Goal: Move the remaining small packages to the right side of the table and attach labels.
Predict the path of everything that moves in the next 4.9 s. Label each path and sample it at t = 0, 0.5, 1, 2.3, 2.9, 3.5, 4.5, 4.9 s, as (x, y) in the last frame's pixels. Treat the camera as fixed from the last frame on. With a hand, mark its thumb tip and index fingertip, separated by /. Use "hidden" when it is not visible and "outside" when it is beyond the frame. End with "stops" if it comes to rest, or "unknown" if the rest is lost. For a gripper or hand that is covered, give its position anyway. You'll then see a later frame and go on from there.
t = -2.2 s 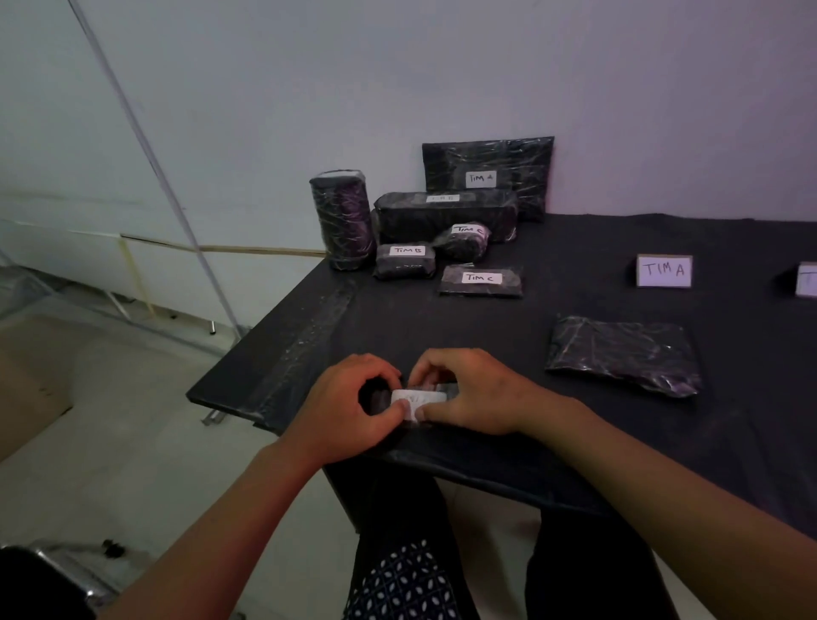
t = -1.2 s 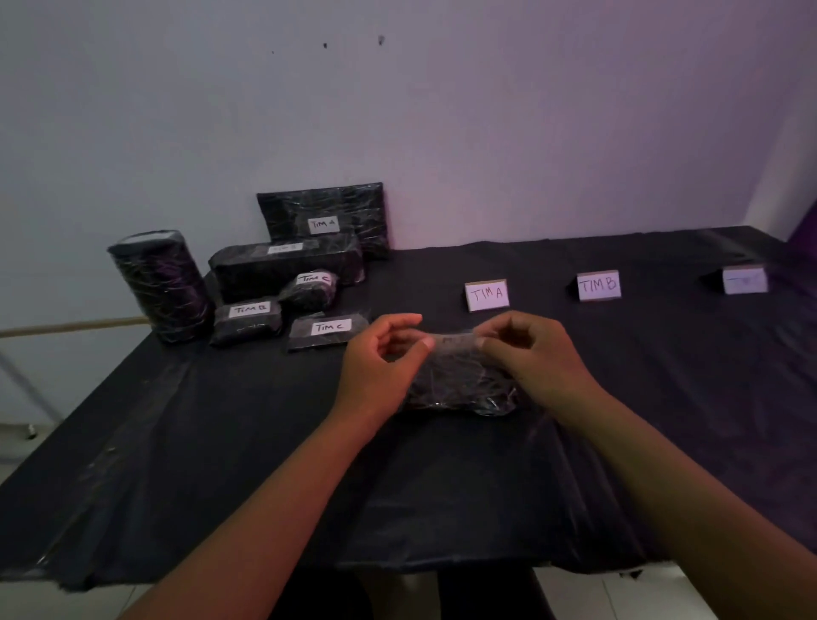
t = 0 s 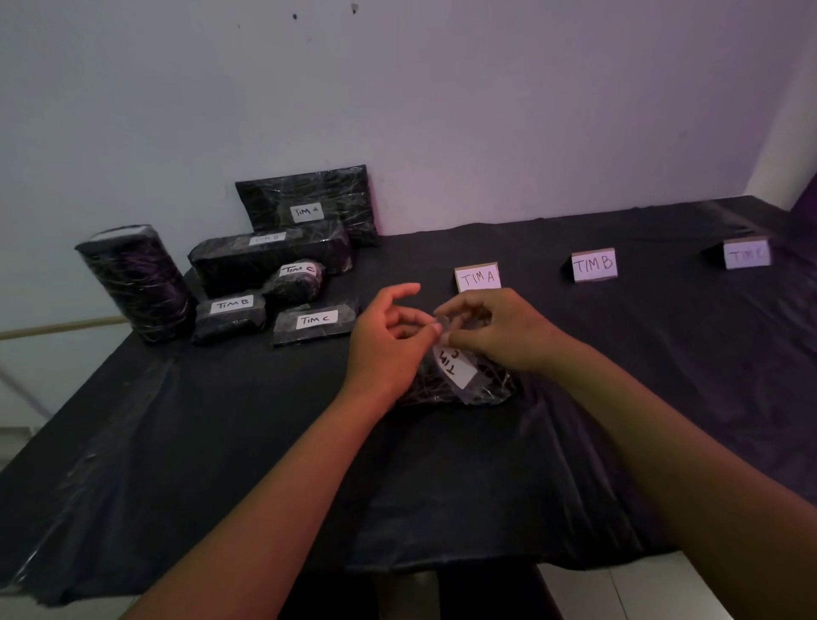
white TIM C label with clear tape: (454, 364) (453, 330) (452, 362) (414, 304) (403, 289) (397, 289) (389, 287) (380, 278)
small black wrapped pouch: (457, 377) (457, 377) (457, 377) (406, 300) (394, 289) (389, 287) (381, 284) (371, 283)
left hand: (440, 328)/(420, 287) (436, 336)/(411, 309) (425, 353)/(418, 316) (396, 287)/(377, 290) (352, 270)/(366, 288) (358, 266)/(360, 271) (388, 292)/(364, 283) (349, 278)/(356, 281)
right hand: (443, 338)/(436, 317) (469, 316)/(473, 319) (477, 358)/(483, 360) (431, 294)/(433, 289) (446, 257)/(430, 300) (422, 265)/(412, 290) (406, 261)/(409, 278) (406, 280)/(403, 277)

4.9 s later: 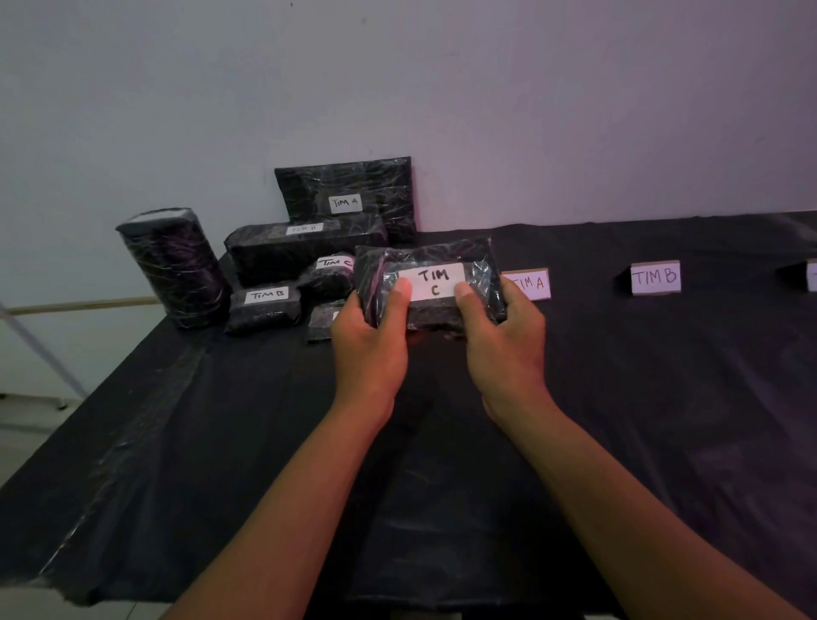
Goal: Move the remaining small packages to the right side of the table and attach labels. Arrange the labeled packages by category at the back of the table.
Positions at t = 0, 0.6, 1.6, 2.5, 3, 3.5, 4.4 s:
white TIM C label with clear tape: (433, 281) (435, 307) (434, 343) (412, 260) (412, 193) (498, 163) outside
small black wrapped pouch: (428, 286) (432, 309) (431, 343) (413, 285) (418, 237) (490, 214) (727, 238)
left hand: (401, 279)/(406, 283) (396, 282)/(405, 311) (364, 313)/(404, 333) (396, 270)/(374, 246) (392, 217)/(390, 211) (453, 183)/(466, 183) (756, 192)/(738, 201)
right hand: (462, 285)/(458, 281) (471, 281)/(456, 312) (456, 319)/(481, 294) (405, 312)/(417, 242) (419, 228)/(454, 180) (502, 192)/(539, 151) (805, 225)/(793, 206)

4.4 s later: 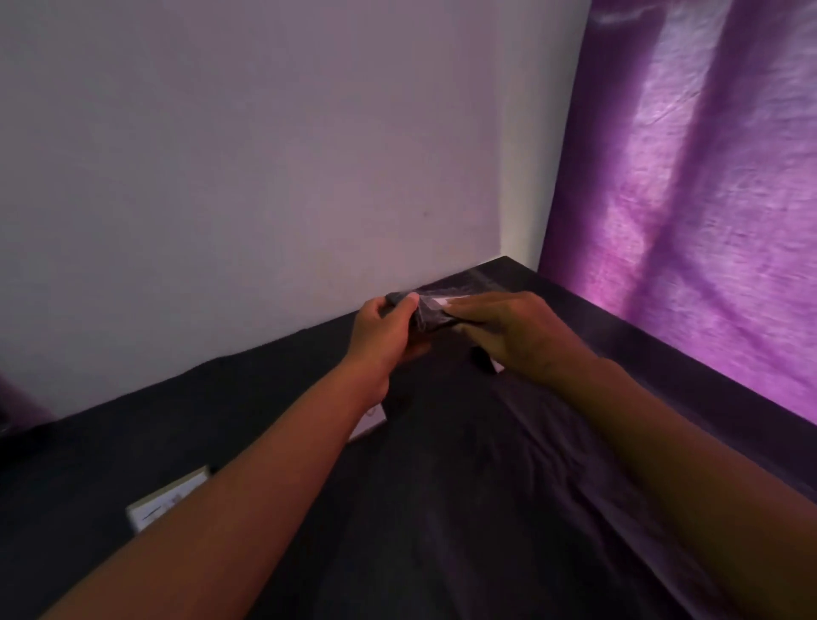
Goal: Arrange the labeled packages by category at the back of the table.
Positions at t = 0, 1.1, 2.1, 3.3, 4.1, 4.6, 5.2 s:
white TIM C label with clear tape: (444, 300) (452, 304) hidden (421, 288) stops
small black wrapped pouch: (437, 308) (441, 317) (447, 284) stops
large flat black TIM A package: outside outside outside outside outside outside (13, 355)
left hand: (413, 295)/(408, 300) (447, 356)/(397, 309) (365, 302)/(353, 273) outside outside outside outside
right hand: (460, 328)/(446, 306) (457, 325)/(447, 307) (395, 287)/(386, 271) outside outside outside outside

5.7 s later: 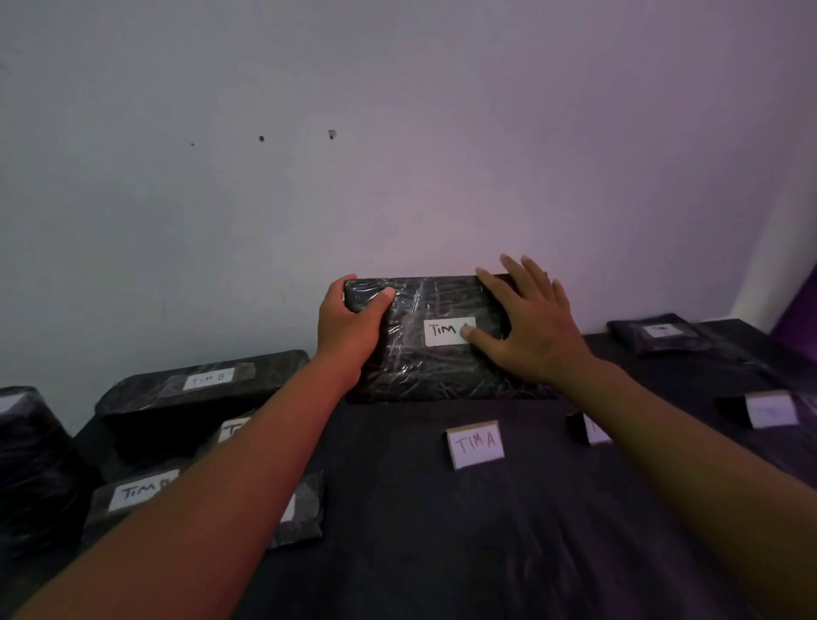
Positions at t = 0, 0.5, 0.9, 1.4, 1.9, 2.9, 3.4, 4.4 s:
large flat black TIM A package: (447, 336) (452, 366) (444, 368) (438, 389) (435, 386) (467, 370) stops
left hand: (391, 287)/(362, 276) (403, 329)/(371, 327) (409, 344)/(389, 340) (402, 365)/(378, 348) (433, 380)/(422, 364) (304, 367)/(303, 345) (82, 399)/(85, 369) outside
right hand: (463, 328)/(480, 266) (489, 369)/(517, 320) (481, 358)/(507, 322) (462, 380)/(487, 345) (447, 410)/(442, 374) (337, 357)/(332, 340) (139, 390)/(141, 365) outside/(20, 401)

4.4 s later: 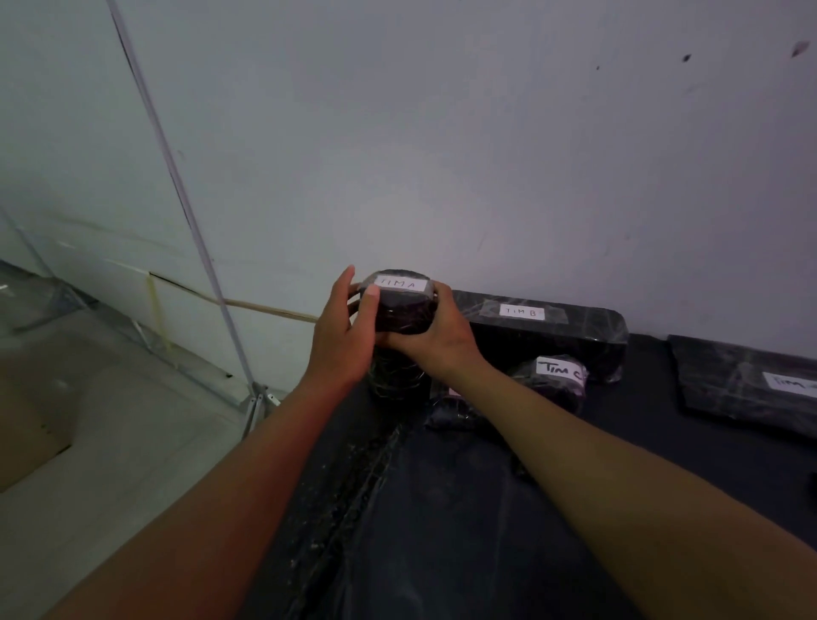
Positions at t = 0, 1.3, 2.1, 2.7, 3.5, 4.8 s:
black cylindrical TIM A package: (401, 332) outside outside outside outside outside
left hand: (369, 288)/(354, 266) outside (816, 340)/(808, 319) (782, 405)/(743, 358) (768, 379)/(738, 347) (491, 324)/(474, 310)
right hand: (373, 337)/(414, 286) outside outside (806, 384)/outside outside (509, 347)/(524, 288)

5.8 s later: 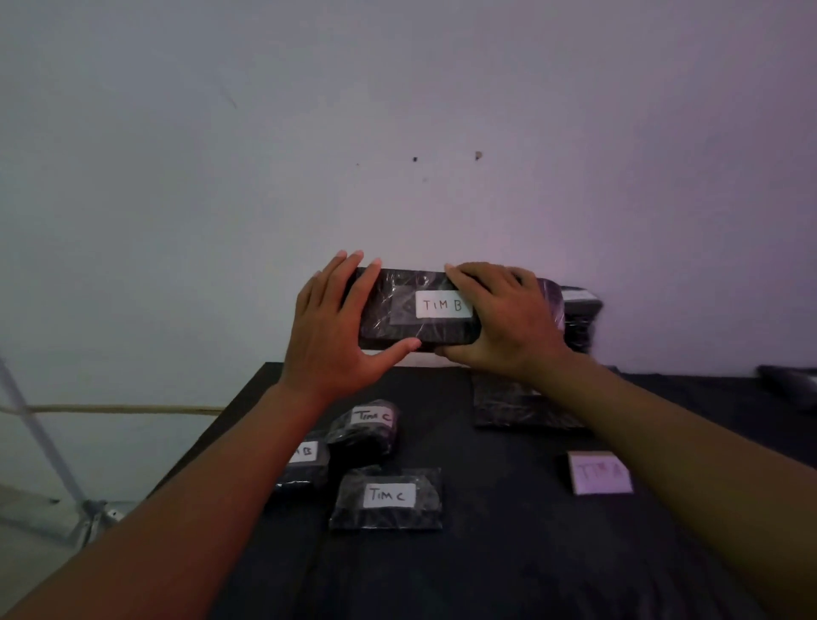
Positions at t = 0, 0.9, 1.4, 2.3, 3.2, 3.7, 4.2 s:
long black TIM B box: (440, 309) (774, 382) (763, 389) (736, 403) (702, 394) (712, 394) (704, 397)
left hand: (413, 339)/(371, 263) (719, 397)/(685, 340) (697, 408)/(655, 338) (667, 435)/(634, 385) (643, 422)/(605, 364) (716, 414)/(711, 365) (781, 422)/(766, 364)
right hand: (437, 348)/(453, 268) (781, 417)/(782, 327) (778, 419)/(775, 342) (741, 428)/(734, 357) (695, 411)/(681, 352) (745, 428)/(760, 356) outside/(808, 373)

